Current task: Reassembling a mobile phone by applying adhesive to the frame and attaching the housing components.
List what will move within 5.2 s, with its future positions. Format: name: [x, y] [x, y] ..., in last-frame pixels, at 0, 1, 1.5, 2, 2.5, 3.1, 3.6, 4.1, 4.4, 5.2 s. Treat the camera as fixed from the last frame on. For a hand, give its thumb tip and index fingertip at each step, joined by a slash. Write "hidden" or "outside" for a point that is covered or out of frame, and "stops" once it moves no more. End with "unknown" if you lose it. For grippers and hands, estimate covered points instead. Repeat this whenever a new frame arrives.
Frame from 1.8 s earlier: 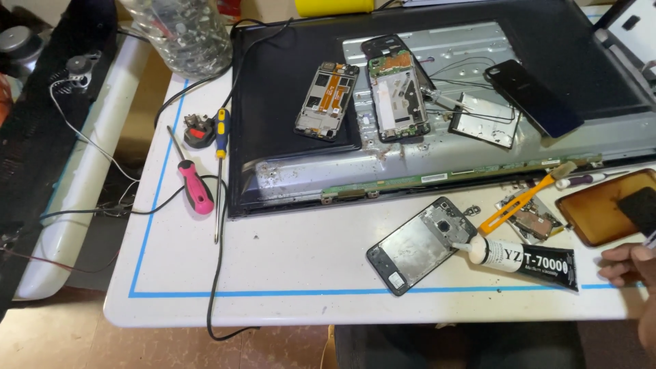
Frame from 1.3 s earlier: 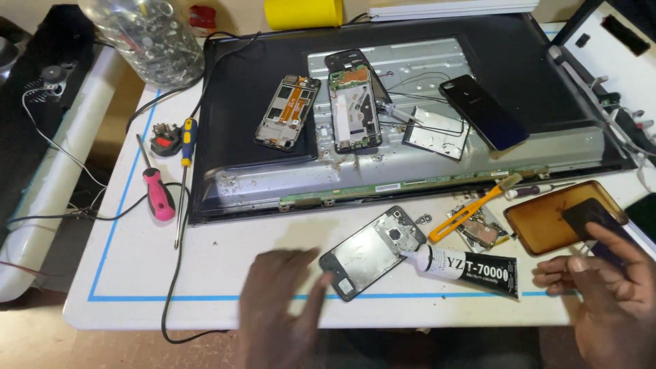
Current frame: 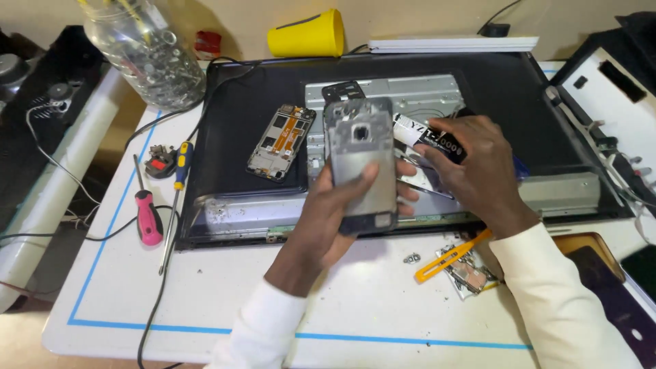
phone body with exposed metal back: [361, 166] [350, 147] [357, 152] [360, 155] [361, 156] [355, 149] [313, 139] [316, 140] [322, 142] [364, 138]
black and white T-7000 glue tube: [436, 144] [409, 134] stops
small steel scalpel blade: hidden hidden hidden hidden hidden hidden [346, 197] [347, 197] [371, 172] hidden
left hand: [371, 167]/[396, 156] [314, 118]/[374, 110] [322, 120]/[383, 120] [331, 124]/[387, 127] [330, 123]/[387, 126] [316, 119]/[382, 116] [307, 116]/[336, 95] [312, 117]/[341, 95] [316, 118]/[346, 98] [345, 121]/[360, 96]
right hand: [424, 148]/[432, 122] [367, 195]/[363, 185] [361, 198]/[357, 190] [359, 202]/[353, 200] [356, 202]/[350, 200] [361, 191]/[363, 184] [360, 196]/[357, 190] [362, 194]/[359, 187] [378, 175]/[381, 172] [425, 153]/[424, 145]

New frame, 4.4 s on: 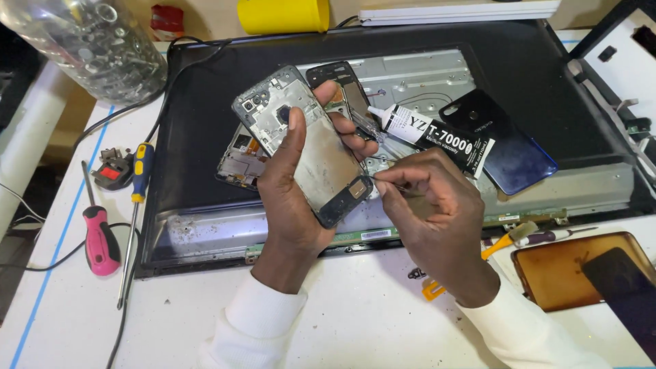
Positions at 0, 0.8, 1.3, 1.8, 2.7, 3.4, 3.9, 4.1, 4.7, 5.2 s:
phone body with exposed metal back: [304, 146] [359, 138] [411, 197] [392, 183] [390, 182] [355, 163] [308, 144] stops
small steel scalpel blade: [369, 180] hidden hidden hidden hidden [357, 210] [336, 228] [336, 223] [342, 223] [345, 221]
left hand: [294, 115]/[333, 85] [333, 120]/[352, 82] [357, 136]/[438, 143] [369, 143]/[408, 178] [373, 146]/[404, 167] [343, 125]/[390, 122] [321, 119]/[348, 119] [321, 124]/[345, 120] [316, 127]/[337, 123] [310, 124]/[344, 122]
right hand: [379, 184]/[382, 180] [437, 153]/[435, 142] [483, 123]/[473, 113] [389, 188]/[384, 181] [374, 215]/[373, 209] [372, 214]/[375, 205] [353, 226]/[353, 221] [354, 223]/[354, 223] [351, 225]/[354, 228] [355, 226]/[357, 221]

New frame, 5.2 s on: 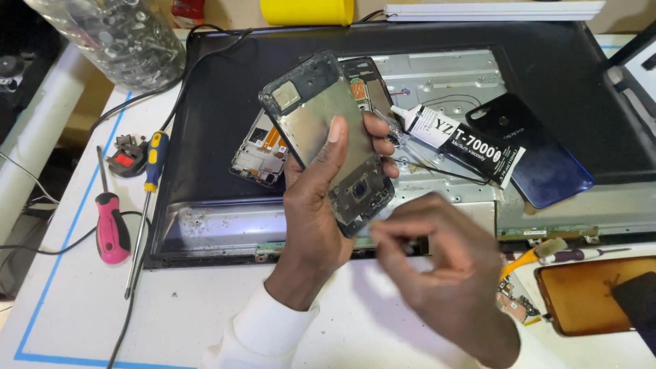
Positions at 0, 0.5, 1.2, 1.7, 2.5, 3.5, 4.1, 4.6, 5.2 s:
phone body with exposed metal back: [328, 144] [349, 155] [390, 178] [424, 208] [379, 177] [410, 176] [428, 211] [425, 213] [389, 184]
black and white T-7000 glue tube: [464, 145] [464, 145] [464, 145] [464, 145] [464, 145] [464, 188] [475, 238] [480, 249] [448, 195]
small steel scalpel blade: [367, 228] [414, 197] [430, 173] [430, 171] [420, 201] [405, 321] stops
white glue tube cap: [399, 111] [399, 111] [399, 111] [399, 111] hidden [480, 92] [522, 152] [560, 177] [511, 154]
left hand: [337, 121]/[373, 121] [285, 113]/[390, 121] [331, 132]/[434, 147] [444, 211]/[451, 156] [383, 150]/[407, 148] [468, 217]/[462, 166] [465, 247]/[474, 207] [465, 255]/[482, 198] [434, 207]/[438, 153]
right hand: [375, 232]/[378, 227] [417, 199]/[430, 188] [435, 177]/[447, 167] [445, 168]/[454, 164] [438, 201]/[442, 192] [492, 159]/[487, 121] [539, 147]/[526, 155] [564, 162]/[560, 170] [530, 149]/[502, 153]

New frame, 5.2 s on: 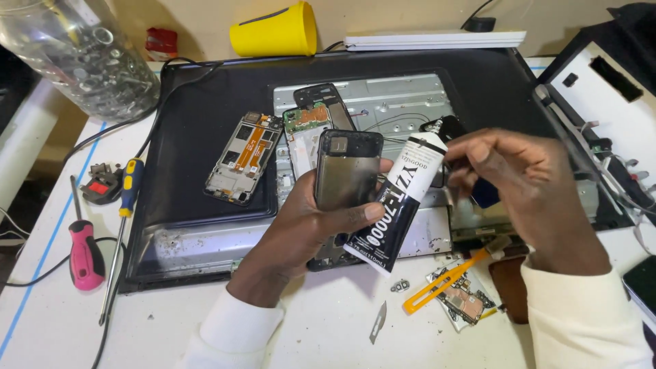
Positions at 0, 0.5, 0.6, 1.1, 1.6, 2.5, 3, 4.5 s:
phone body with exposed metal back: [346, 195] [284, 166] [291, 169] [400, 234] [312, 184] [304, 175] [306, 177] [314, 184]
black and white T-7000 glue tube: [398, 202] [418, 179] [394, 188] [477, 156] [538, 116] [454, 207] [444, 213] [438, 210]
white glue tube cap: [451, 164] [369, 169] stops
left hand: [382, 212]/[389, 166] [259, 128]/[288, 118] [267, 134]/[289, 118] [387, 252]/[407, 179] [331, 166]/[326, 146] [329, 150]/[302, 146] [330, 151]/[299, 153] [324, 150]/[314, 145]
right hand: [461, 159]/[442, 164] [413, 163]/[401, 153] [376, 186]/[382, 172] [445, 166]/[438, 139] [554, 135]/[545, 126] [407, 202]/[421, 184] [399, 202]/[408, 189] [397, 196]/[402, 195]

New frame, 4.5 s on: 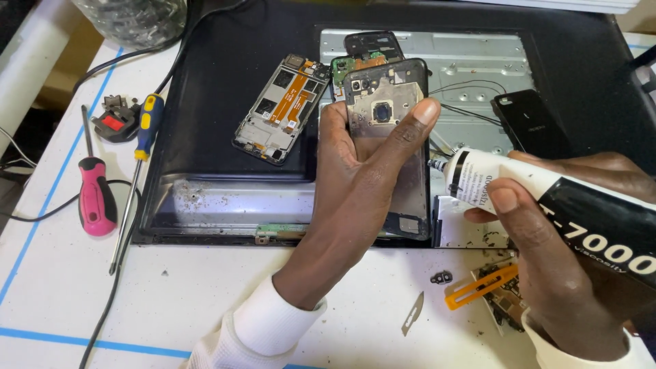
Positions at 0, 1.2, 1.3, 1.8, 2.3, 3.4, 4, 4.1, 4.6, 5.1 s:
phone body with exposed metal back: [390, 152] [407, 164] [409, 165] [414, 165] [407, 166] [387, 155] [390, 157] stops
black and white T-7000 glue tube: [559, 207] [571, 205] [572, 205] [590, 187] [575, 204] [574, 213] [567, 212] [567, 213] [570, 213] [568, 221]
left hand: [426, 106]/[390, 102] [433, 121]/[402, 116] [437, 121]/[405, 118] [443, 123]/[399, 107] [433, 120]/[404, 114] [429, 111]/[384, 109] [432, 114]/[390, 113] [432, 116]/[390, 113] [442, 122]/[397, 116] [438, 121]/[394, 114]
right hand: [499, 180]/[500, 179] [516, 176]/[529, 162] [522, 180]/[532, 156] [540, 169]/[576, 155] [521, 183]/[523, 150] [495, 175]/[551, 169] [489, 175]/[538, 171] [489, 176]/[531, 172] [495, 173]/[541, 173] [490, 184]/[532, 180]

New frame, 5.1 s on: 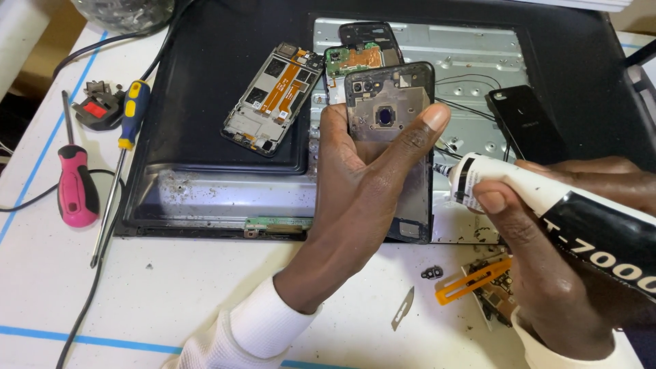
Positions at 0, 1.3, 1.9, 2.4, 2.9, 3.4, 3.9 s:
phone body with exposed metal back: [391, 152] [385, 149] [375, 143] stops
black and white T-7000 glue tube: [564, 217] [557, 224] [548, 226] stops
left hand: [438, 112]/[392, 105] [430, 105]/[386, 111] [417, 99]/[378, 94] [412, 97]/[372, 102] [407, 97]/[367, 104] stops
right hand: [486, 179]/[529, 176] [483, 184]/[522, 184] [472, 192]/[493, 193] [470, 198]/[494, 197] [476, 191]/[506, 189] [476, 196]/[498, 195] [479, 199]/[503, 197]

